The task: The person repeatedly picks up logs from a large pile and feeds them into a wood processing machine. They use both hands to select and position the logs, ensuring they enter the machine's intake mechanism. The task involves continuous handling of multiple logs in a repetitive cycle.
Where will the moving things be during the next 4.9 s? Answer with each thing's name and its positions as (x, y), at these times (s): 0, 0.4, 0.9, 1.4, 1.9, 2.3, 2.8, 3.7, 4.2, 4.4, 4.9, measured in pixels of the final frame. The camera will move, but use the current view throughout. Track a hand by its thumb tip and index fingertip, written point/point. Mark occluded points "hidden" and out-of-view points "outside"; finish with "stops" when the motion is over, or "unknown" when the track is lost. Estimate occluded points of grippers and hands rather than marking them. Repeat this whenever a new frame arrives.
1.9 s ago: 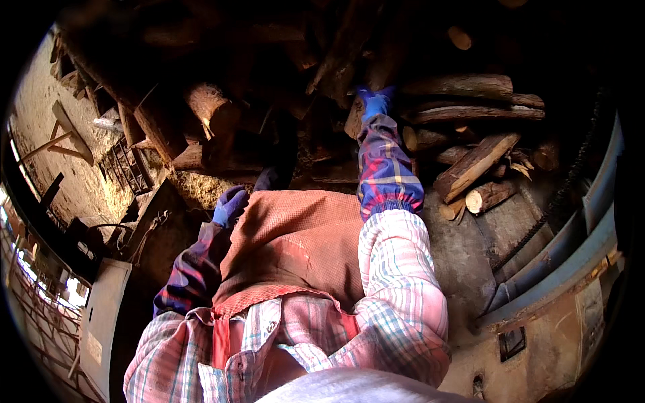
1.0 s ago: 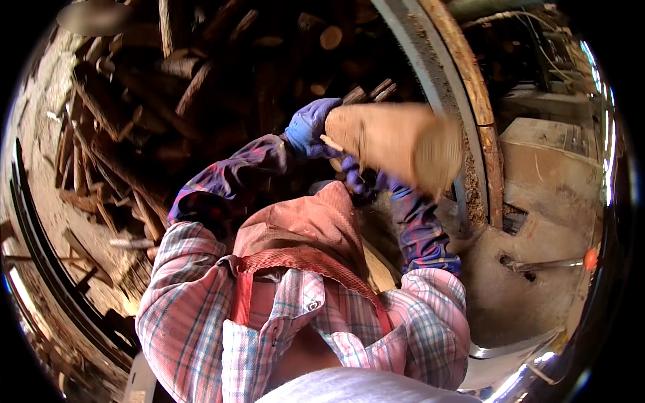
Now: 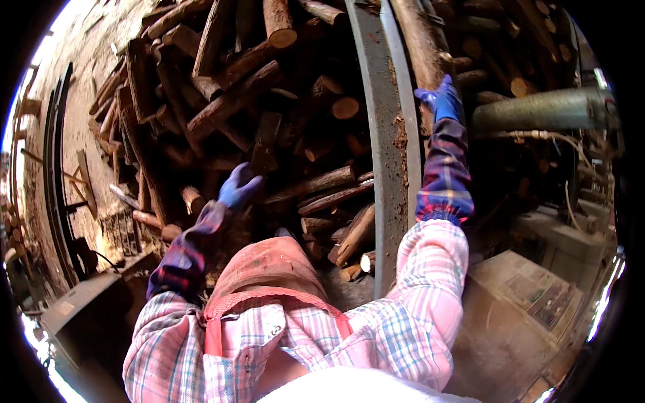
brown log with patchy bark: (421, 50) (426, 70) (432, 198) stops
pale rough log with a twig stub: hidden hidden hidden (265, 147) (238, 169) (234, 209) (253, 169) (418, 51) (424, 77) (423, 81) (436, 100)
left hand: (260, 178)/(251, 165) (217, 244)/(212, 246) (197, 227)/(194, 227) (191, 220)/(191, 218) (238, 188)/(246, 190) (238, 211)/(246, 217) (242, 214)/(247, 198) (228, 222)/(224, 216) (192, 255)/(192, 263) (192, 283)/(197, 290) (186, 254)/(187, 259)
right hand: (420, 93)/(450, 78) (429, 111)/(449, 92) (310, 135)/(336, 108) (282, 121)/(292, 120) (246, 182)/(256, 159) (240, 222)/(249, 207) (274, 179)/(263, 178) (415, 75)/(444, 63) (425, 97)/(453, 80) (423, 105)/(454, 90) (433, 128)/(468, 114)

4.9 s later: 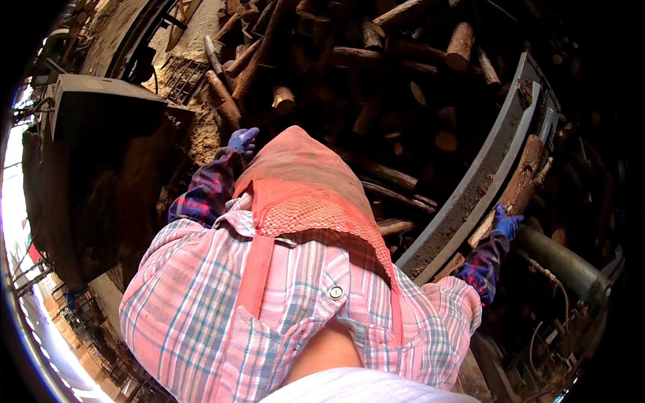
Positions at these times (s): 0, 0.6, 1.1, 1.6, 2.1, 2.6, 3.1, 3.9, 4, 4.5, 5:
pale rough log with a twig stub: (516, 189) (507, 207) (487, 210) stops
thick tan log with splintered bark: (405, 12) (405, 12) (405, 12) (406, 12) (373, 29) (384, 115) (526, 186) (483, 233) stops
dark reddish log: (358, 57) (358, 57) (358, 57) (358, 57) (358, 57) (358, 57) (358, 57) (358, 57) (367, 135) (338, 143) (363, 134)
left hand: (257, 129)/(251, 134) (258, 134)/(255, 142) (261, 113)/(253, 116) (225, 146)/(218, 149) (306, 53)/(307, 56) (378, 97)/(381, 104) (431, 125)/(429, 119) (297, 131)/(292, 133) (290, 130)/(289, 134) (331, 148)/(337, 157) (359, 139)/(353, 146)
right hand: (498, 206)/(523, 218) (484, 233)/(508, 244) (422, 110)/(445, 116) (385, 25)/(409, 34) (375, 52)/(370, 54) (362, 148)/(369, 146) (510, 191)/(537, 203) (393, 129)/(409, 135) (400, 127)/(403, 134) (334, 151)/(345, 155) (364, 140)/(350, 136)

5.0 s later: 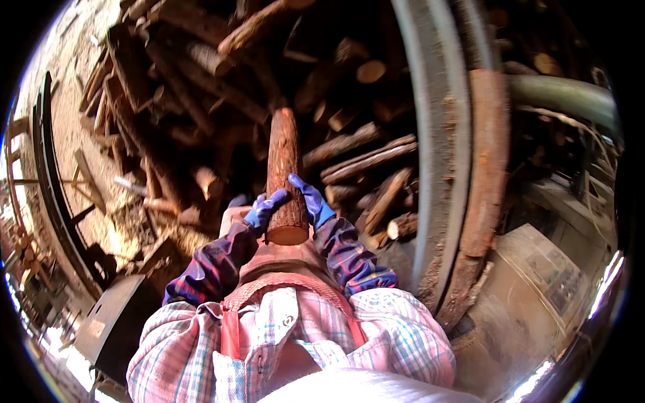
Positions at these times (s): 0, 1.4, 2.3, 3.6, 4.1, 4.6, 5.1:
dark reddish log: (286, 176) (474, 43) (484, 177) stops
orange-brown log with flaky bark: (252, 28) (252, 28) (252, 28) (344, 106) (473, 11) (479, 27) (487, 151)
left hand: (285, 194)/(289, 194) (219, 243)/(223, 249) (204, 238)/(202, 243) (342, 90)/(345, 85) (280, 144)/(257, 127) (231, 212)/(226, 221) (214, 186)/(217, 190)
right hand: (293, 177)/(279, 181) (475, 81)/(508, 71) (273, 60)/(266, 57) (336, 201)/(343, 175) (478, 66)/(506, 53) (484, 96)/(509, 82) (264, 188)/(271, 170)

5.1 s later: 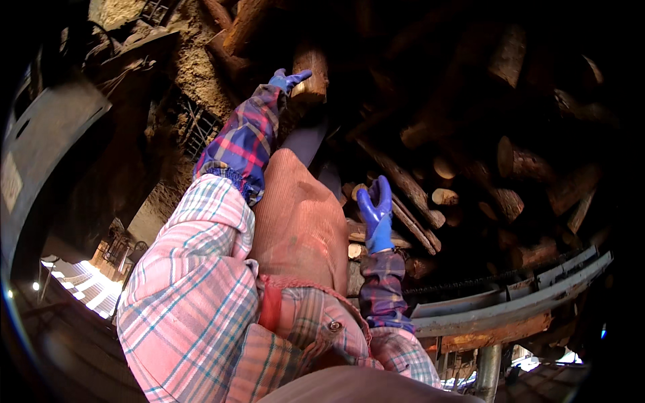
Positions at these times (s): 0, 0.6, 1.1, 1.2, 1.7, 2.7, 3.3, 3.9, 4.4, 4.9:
thick rough-barked log with a chipped end: (310, 73) (300, 66) (264, 238) (254, 283) (454, 296) (529, 319) (514, 303) (463, 326) stops
left hand: (300, 72)/(294, 73) (296, 57)/(307, 65) (205, 146)/(239, 156) (171, 124)/(213, 122) (457, 203)/(464, 198) (266, 156)/(259, 158) (292, 194)/(291, 191) (285, 126)/(282, 133) (237, 78)/(235, 89) (223, 92)/(239, 88)
right hand: (363, 195)/(383, 180) (365, 174)/(375, 167) (290, 182)/(307, 132) (300, 243)/(353, 204) (351, 290)/(403, 289) (498, 312)/(506, 321) (483, 306)/(492, 318) (379, 229)/(391, 233) (317, 201)/(326, 193) (301, 143)/(310, 125)

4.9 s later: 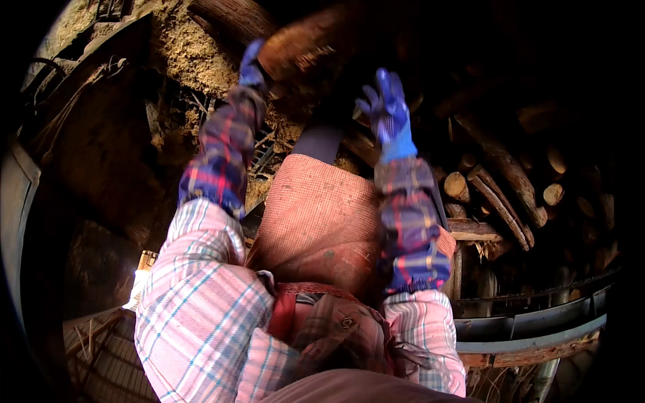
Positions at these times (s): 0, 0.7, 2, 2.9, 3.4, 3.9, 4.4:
smooth red-orange log: (307, 45) (367, 152) (604, 289) hidden hidden (530, 344) (530, 344)
thick reddish-brown log: hidden hidden hidden (372, 48) (360, 39) (367, 130) hidden
left hand: (258, 41)/(280, 34) (393, 133)/(397, 129) (414, 184)/(385, 155) (307, 77)/(308, 79) (353, 25)/(358, 23) (374, 124)/(371, 140) (573, 343)/(599, 311)
right hand: (388, 92)/(390, 73) (411, 195)/(386, 173) (591, 293)/(597, 293) (405, 82)/(385, 88) (393, 72)/(373, 63) (367, 161)/(355, 142) (561, 324)/(572, 306)

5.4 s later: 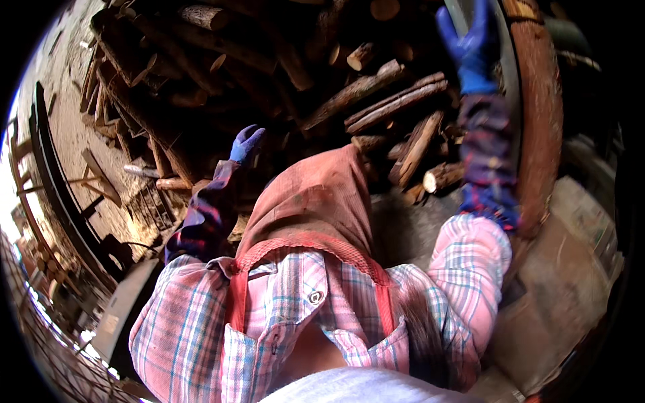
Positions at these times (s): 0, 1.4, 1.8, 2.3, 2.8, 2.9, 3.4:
brown furrowed log with a knot: hidden (343, 185) (306, 214) (292, 216) (279, 147) (270, 122) outside
left hand: (263, 131)/(263, 127) (237, 197)/(236, 194) (306, 199)/(309, 206) (286, 222)/(293, 227) (246, 172)/(272, 166) (235, 120)/(275, 121) outside
right hand: (447, 17)/(482, 1) (370, 165)/(370, 163) (319, 215)/(328, 214) (301, 218)/(291, 217) (278, 167)/(278, 143) (274, 173)/(299, 120) (380, 98)/(417, 52)

